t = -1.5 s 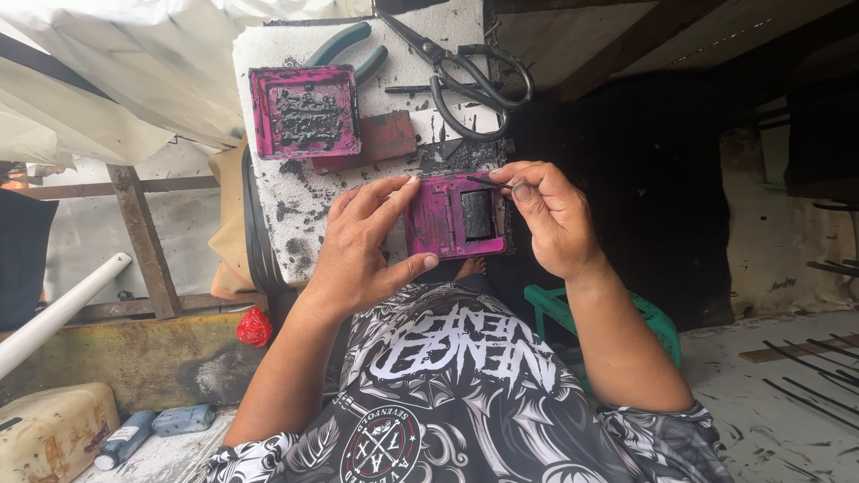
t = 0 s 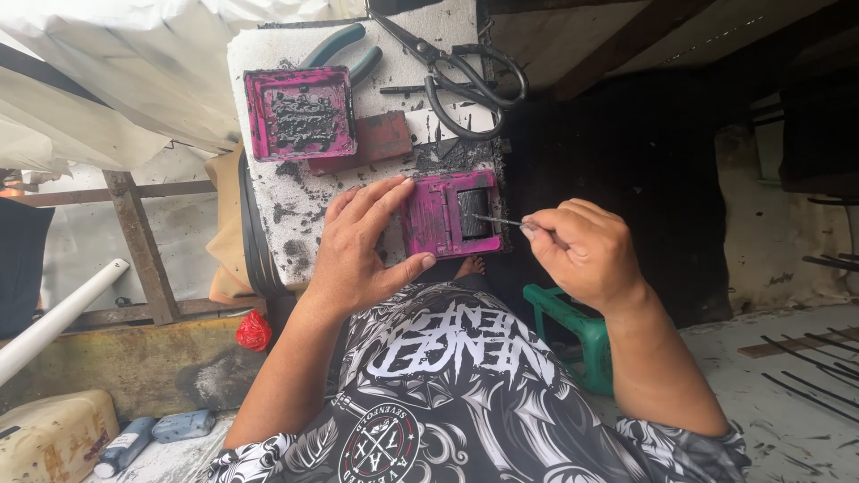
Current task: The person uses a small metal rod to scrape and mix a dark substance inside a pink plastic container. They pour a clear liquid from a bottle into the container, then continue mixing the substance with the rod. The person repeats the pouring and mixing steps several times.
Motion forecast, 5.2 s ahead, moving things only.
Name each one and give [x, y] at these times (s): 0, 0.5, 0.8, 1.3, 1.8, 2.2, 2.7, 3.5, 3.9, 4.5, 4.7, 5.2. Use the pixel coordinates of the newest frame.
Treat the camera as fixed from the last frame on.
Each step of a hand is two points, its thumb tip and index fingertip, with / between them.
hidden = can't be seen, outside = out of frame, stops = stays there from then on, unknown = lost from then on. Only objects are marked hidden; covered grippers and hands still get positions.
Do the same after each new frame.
thin metal rod: [507, 223] [509, 226] [515, 226] [528, 226] [525, 221] [530, 221] [519, 221] [513, 224] [513, 221] [525, 222] [530, 218] [535, 179]
right hand: [531, 220]/[530, 222] [537, 223]/[537, 229] [542, 222]/[541, 230] [543, 221]/[543, 232] [544, 218]/[544, 227] [546, 218]/[544, 230] [543, 218]/[541, 230] [540, 219]/[540, 228] [542, 218]/[540, 227] [545, 218]/[544, 232] [547, 216]/[547, 228] [543, 182]/[539, 188]

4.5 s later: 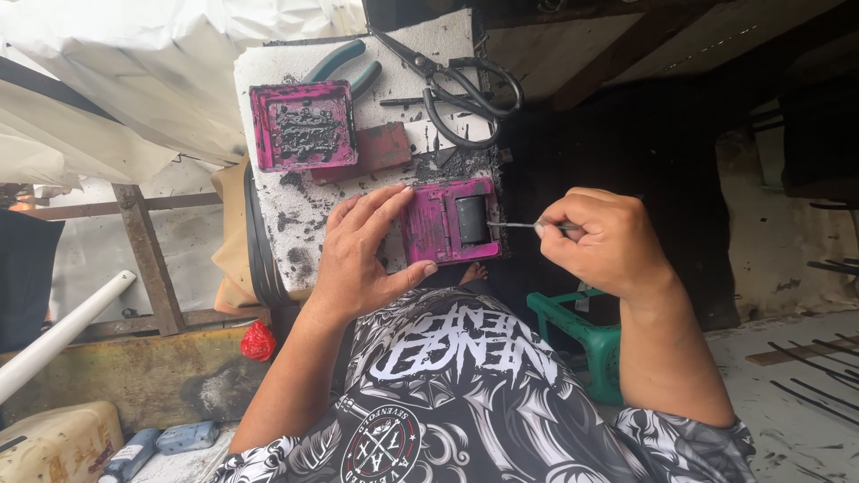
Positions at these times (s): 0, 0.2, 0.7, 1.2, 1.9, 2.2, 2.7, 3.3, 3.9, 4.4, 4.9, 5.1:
thin metal rod: [522, 225] [528, 221] [531, 183] [466, 163] [466, 163] [466, 163] [469, 162] [491, 166] [498, 220] [502, 224] [511, 219] [532, 217]
right hand: [541, 221]/[541, 234] [543, 219]/[544, 231] [539, 185]/[534, 191] [501, 240]/[491, 178] [496, 255]/[484, 183] [495, 253]/[483, 182] [499, 172]/[491, 164] [510, 167]/[505, 168] [536, 220]/[527, 223] [535, 222]/[525, 228] [541, 219]/[531, 225] [549, 217]/[541, 224]

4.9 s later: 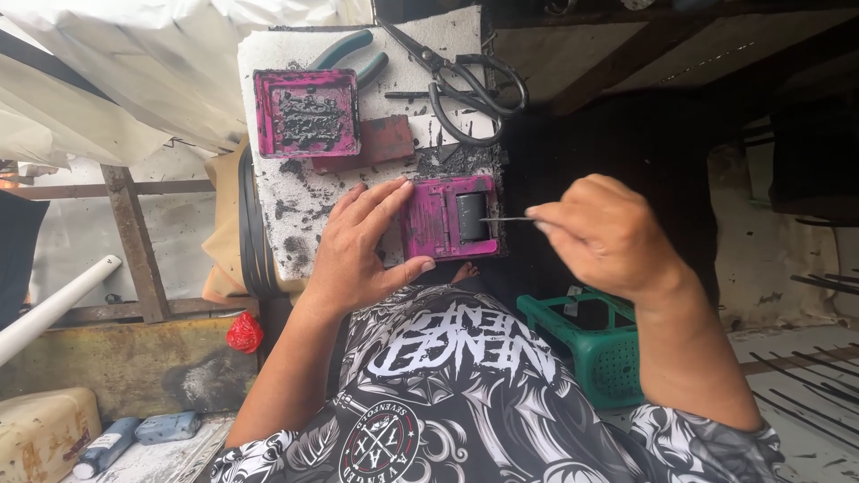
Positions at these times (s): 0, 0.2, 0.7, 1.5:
thin metal rod: [514, 219] [534, 218] [506, 230] [510, 221]

